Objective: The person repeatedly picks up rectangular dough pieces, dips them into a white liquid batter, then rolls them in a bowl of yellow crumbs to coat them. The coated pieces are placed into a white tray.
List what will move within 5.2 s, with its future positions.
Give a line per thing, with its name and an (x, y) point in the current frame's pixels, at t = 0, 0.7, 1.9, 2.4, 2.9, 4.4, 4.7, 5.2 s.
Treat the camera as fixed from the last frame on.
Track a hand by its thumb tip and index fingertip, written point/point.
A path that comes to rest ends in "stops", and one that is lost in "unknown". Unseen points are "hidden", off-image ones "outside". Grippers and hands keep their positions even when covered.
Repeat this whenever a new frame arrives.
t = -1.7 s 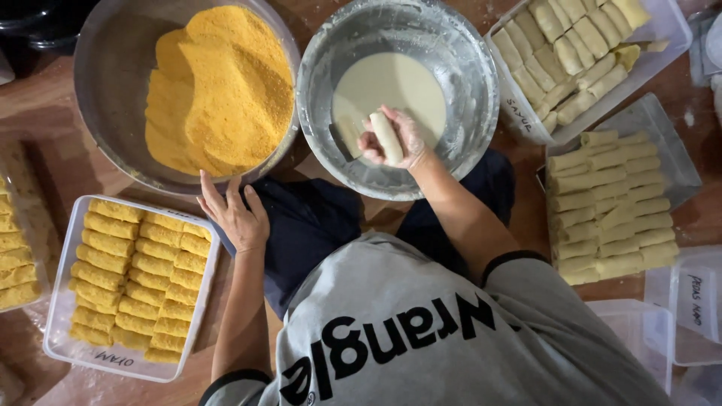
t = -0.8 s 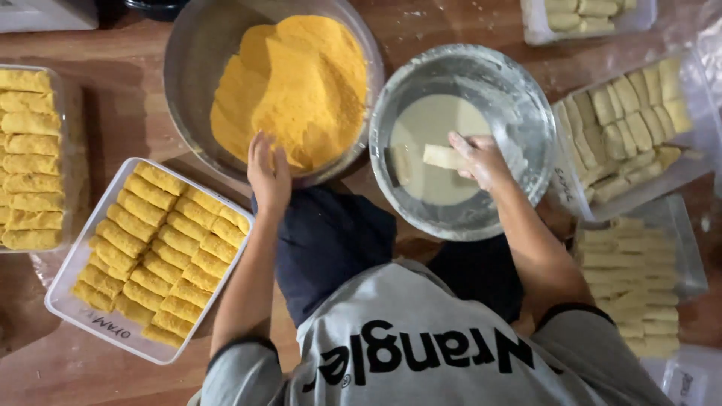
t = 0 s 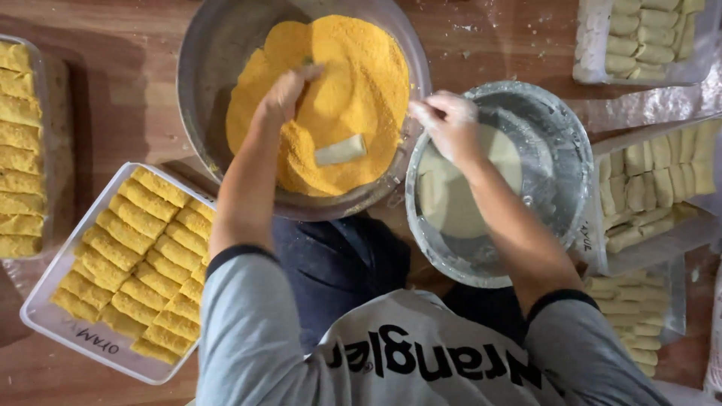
rolled dough piece: (340, 150) (321, 114) (83, 251) (100, 250) hidden (85, 281) stops
rolled dough piece: (428, 193) (428, 193) hidden hidden (438, 185) (484, 213) (501, 222) (513, 216)
left hand: (324, 64)/(331, 80) (337, 109)/(312, 103) (98, 255)/(93, 260) (93, 262)/(97, 254) (105, 245)/(59, 262) (374, 266)/(369, 249) (374, 262)/(370, 245) (323, 210)/(315, 194)
right hand: (411, 105)/(416, 118) (486, 182)/(488, 190) (485, 197)/(482, 204) (480, 201)/(485, 210) (449, 183)/(455, 175) (482, 196)/(471, 188) (516, 180)/(479, 206) (511, 190)/(499, 197)

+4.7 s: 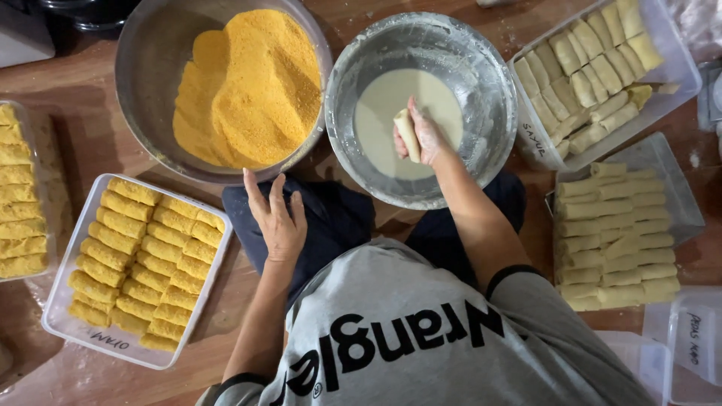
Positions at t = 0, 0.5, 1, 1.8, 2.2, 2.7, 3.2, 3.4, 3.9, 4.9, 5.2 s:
rolled dough piece: (408, 135) (432, 134) (259, 109) (259, 110) (249, 108) (242, 103) (109, 182) (52, 301) (86, 300) (64, 317) (64, 317)
left hand: (294, 192)/(281, 174) (239, 157)/(224, 143) (185, 96)/(193, 100) (280, 111)/(257, 105) (262, 113)/(253, 109) (256, 100)/(251, 91) (129, 183)/(130, 182) (72, 294)/(71, 295) (88, 298)/(78, 307) (196, 150)/(200, 153) (92, 285)/(83, 304)
right hand: (414, 97)/(395, 133) (429, 115)/(422, 126) (274, 100)/(269, 96) (391, 124)/(389, 122) (402, 133)/(400, 131) (408, 139)/(408, 135) (417, 134)/(415, 131) (411, 136)/(410, 132) (409, 145)/(408, 140) (424, 135)/(424, 132) (417, 139)/(415, 136)

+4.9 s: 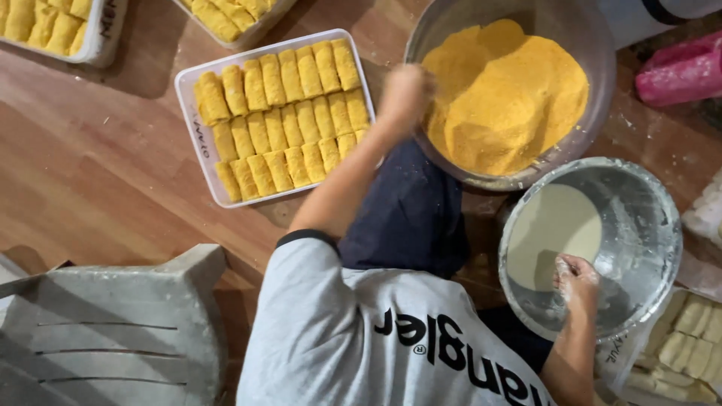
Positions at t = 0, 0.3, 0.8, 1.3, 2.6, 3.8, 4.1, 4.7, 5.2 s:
left hand: (419, 91)/(419, 96) (236, 89)/(224, 98) (228, 107)/(236, 107) (290, 79)/(285, 83) (484, 116)/(475, 109) (515, 150)/(514, 146) (482, 140)/(498, 112) (489, 136)/(488, 126) (492, 136)/(495, 128)
right hand: (559, 259)/(560, 256) (554, 257)/(554, 253) (559, 267)/(559, 264) (553, 264)/(552, 260) (619, 281)/(613, 279) (626, 339)/(633, 346) (614, 335)/(614, 347) (606, 334)/(608, 348) (685, 371)/(704, 375)

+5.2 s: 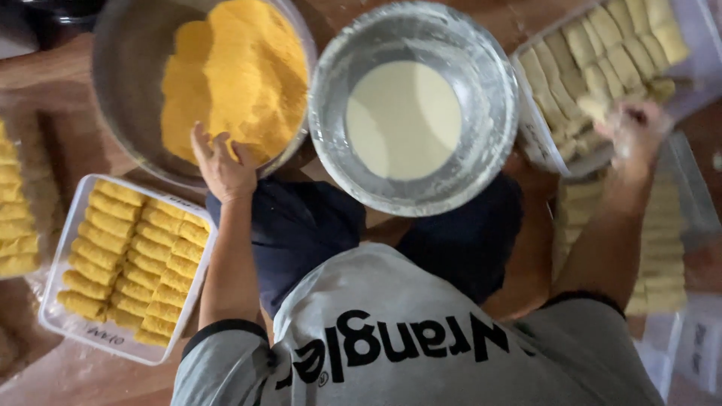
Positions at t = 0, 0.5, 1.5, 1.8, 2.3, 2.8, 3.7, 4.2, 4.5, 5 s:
rolled dough piece: (598, 111) (373, 161) (357, 161) (379, 154) (396, 145) (206, 97) (187, 77) (177, 66) (176, 102) (72, 237)
left hand: (231, 144)/(227, 136) (228, 142)/(224, 136) (227, 149)/(223, 144) (227, 151)/(224, 147) (216, 147)/(205, 136) (283, 151)/(286, 153) (211, 102)/(168, 78) (213, 75)/(200, 79) (202, 92)/(195, 77) (115, 208)/(114, 214)
right hand: (599, 117)/(614, 105) (380, 159)/(381, 148) (351, 134)/(347, 158) (379, 144)/(362, 139) (394, 124)/(386, 137) (233, 92)/(229, 79) (386, 123)/(383, 117) (378, 129)/(376, 124) (386, 137)/(385, 133) (389, 150)/(392, 142)

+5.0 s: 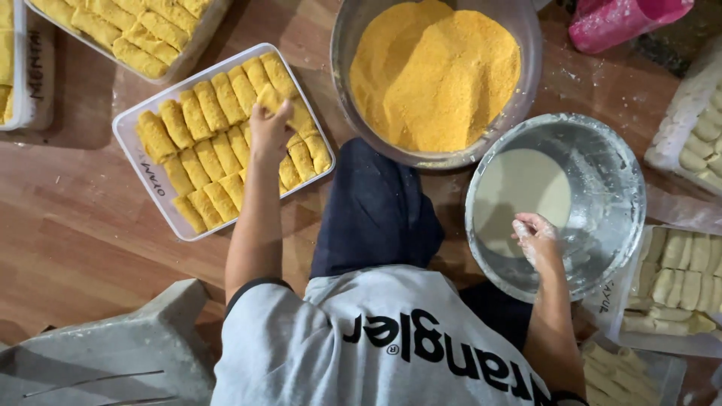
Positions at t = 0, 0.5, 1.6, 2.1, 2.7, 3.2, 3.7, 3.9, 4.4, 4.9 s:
rolled dough piece: (272, 104) (294, 111) hidden hidden hidden (308, 158) stops
rolled dough piece: hidden hidden hidden (637, 304) (683, 288) (481, 212) (485, 213) (480, 209) (574, 224) (559, 236)
left hand: (291, 98)/(277, 99) (305, 113)/(286, 109) (462, 155)/(471, 145) (482, 169)/(499, 168) (478, 172)/(495, 171) (470, 194)/(484, 190) (464, 193)/(478, 190) (464, 197)/(477, 192) (460, 198)/(474, 192) (463, 169)/(474, 164)
right hand: (515, 223)/(518, 217) (521, 224)/(524, 218) (635, 321)/(625, 321) (618, 322)/(623, 312) (686, 289)/(684, 278) (478, 211)/(481, 212) (490, 201)/(480, 198) (493, 180)/(472, 191) (561, 223)/(563, 185) (571, 220)/(550, 216)

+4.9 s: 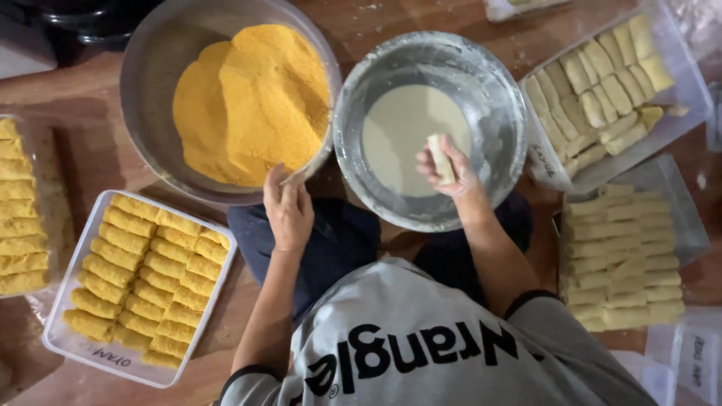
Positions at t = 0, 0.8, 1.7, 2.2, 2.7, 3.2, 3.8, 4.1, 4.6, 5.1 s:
rolled dough piece: (441, 159) (256, 130) (250, 126) (260, 110) (117, 233) (62, 338) (75, 334) (59, 340) (60, 346) (66, 342)
left hand: (298, 183)/(300, 174) (202, 66)/(217, 88) (277, 133)/(249, 137) (281, 115)/(256, 102) (141, 220)/(138, 232) (62, 322)/(59, 344) (86, 340)/(90, 331) (68, 334)/(77, 329) (82, 321)/(74, 316) (85, 326)/(93, 327)
right hand: (443, 137)/(424, 148) (272, 91)/(274, 102) (408, 156)/(407, 155) (410, 167)/(408, 166) (413, 164)/(411, 163) (388, 176)/(387, 171) stops

